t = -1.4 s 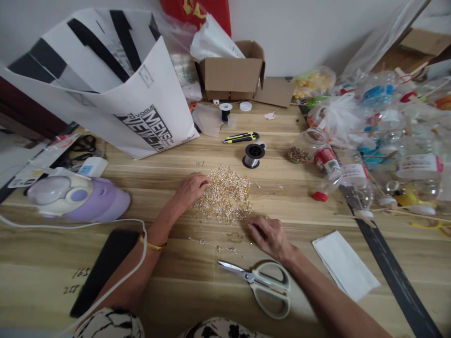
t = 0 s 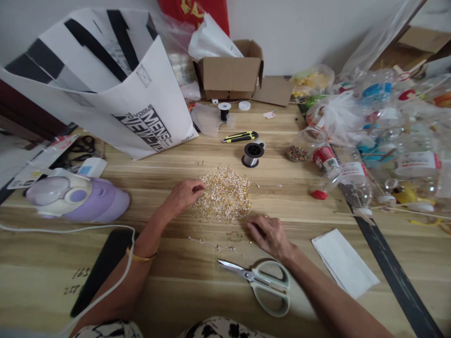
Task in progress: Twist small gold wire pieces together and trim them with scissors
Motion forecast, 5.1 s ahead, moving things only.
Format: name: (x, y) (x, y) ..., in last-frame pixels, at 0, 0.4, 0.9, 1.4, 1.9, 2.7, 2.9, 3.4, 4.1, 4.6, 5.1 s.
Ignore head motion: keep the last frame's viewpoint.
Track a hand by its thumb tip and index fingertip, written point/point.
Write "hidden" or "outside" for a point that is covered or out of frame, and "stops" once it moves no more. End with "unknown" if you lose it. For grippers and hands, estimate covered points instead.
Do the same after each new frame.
left hand: (203, 191)/(206, 192) (205, 198)/(208, 199) (195, 195)/(202, 194) (205, 195)/(208, 196) (208, 190)/(208, 196) (211, 190)/(213, 194) (220, 199)/(222, 200) (211, 192)/(211, 198) (223, 200)/(223, 203) (247, 227)/(245, 230) (243, 226)/(242, 237)

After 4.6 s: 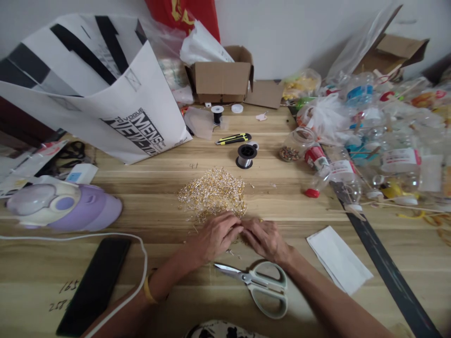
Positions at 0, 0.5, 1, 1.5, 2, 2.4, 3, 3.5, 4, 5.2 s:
thin gold wire strand: (242, 225) (240, 228) (239, 226) (240, 227) (254, 215) (278, 198) (251, 227) (265, 209) stops
left hand: (242, 228)/(241, 231) (239, 227)/(237, 238) (238, 228)/(236, 237) (238, 227)/(238, 236) (234, 210)/(242, 209) (234, 210)/(244, 207) (235, 207)/(245, 202) (231, 198)/(237, 190) (226, 192)/(231, 184) (223, 198)/(238, 193)
right hand: (245, 231)/(241, 230) (244, 234)/(240, 232) (247, 234)/(241, 232) (247, 235)/(241, 231) (257, 218)/(255, 219) (284, 196)/(281, 201) (256, 229)/(254, 229) (268, 211)/(266, 212) stops

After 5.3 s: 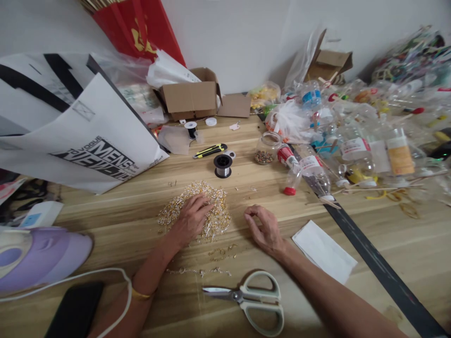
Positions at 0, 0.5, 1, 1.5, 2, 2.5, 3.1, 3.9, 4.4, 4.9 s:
thin gold wire strand: (245, 215) (242, 215) (243, 214) (244, 214) (243, 217) (244, 214) (227, 240) (221, 245) (225, 240) (231, 226)
left hand: (202, 214)/(217, 207) (202, 212)/(217, 205) (202, 210)/(216, 206) (201, 206)/(211, 203) (199, 202)/(202, 201) (199, 209)/(202, 210) (222, 240)/(223, 231) (219, 249)/(218, 255) (222, 241)/(222, 250) (217, 214)/(219, 217)
right hand: (248, 217)/(245, 218) (248, 217)/(243, 217) (247, 217)/(243, 215) (247, 217)/(244, 215) (248, 219)/(243, 220) (246, 214)/(246, 218) (235, 243)/(229, 240) (226, 248)/(223, 249) (228, 244)/(227, 249) (236, 230)/(236, 233)

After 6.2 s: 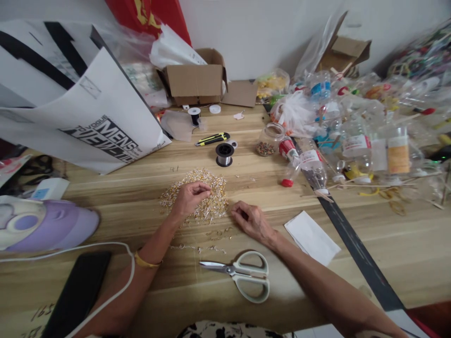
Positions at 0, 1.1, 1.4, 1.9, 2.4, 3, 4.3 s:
small gold bead piece: (211, 192) (209, 193) (209, 193) (209, 193) (207, 194) (212, 199) (220, 221)
left hand: (213, 193)/(212, 191) (212, 195)/(209, 193) (210, 195)/(208, 193) (210, 193)/(209, 193) (209, 194)/(207, 193) (212, 200)/(213, 200) (218, 223)/(220, 230)
right hand: (233, 213)/(233, 216) (233, 213)/(233, 217) (232, 213)/(232, 217) (232, 213)/(232, 216) (232, 214)/(232, 217) (232, 214)/(232, 217) (238, 224)/(234, 212)

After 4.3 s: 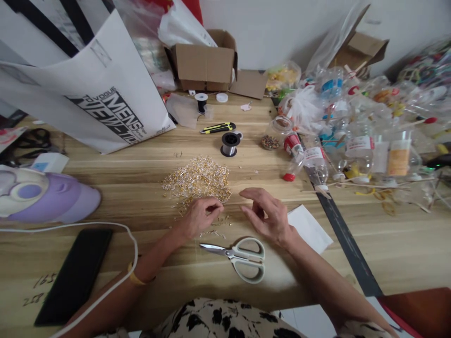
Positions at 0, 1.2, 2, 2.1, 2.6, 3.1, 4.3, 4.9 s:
thin gold wire strand: (228, 200) (226, 210) stops
left hand: (222, 209)/(222, 215) (222, 209)/(224, 214) (221, 218)/(220, 221) (221, 218)/(220, 222) (219, 212)/(220, 213) stops
right hand: (243, 209)/(240, 197) (230, 211)/(226, 213) (232, 211)/(227, 211) (232, 212)/(227, 212) stops

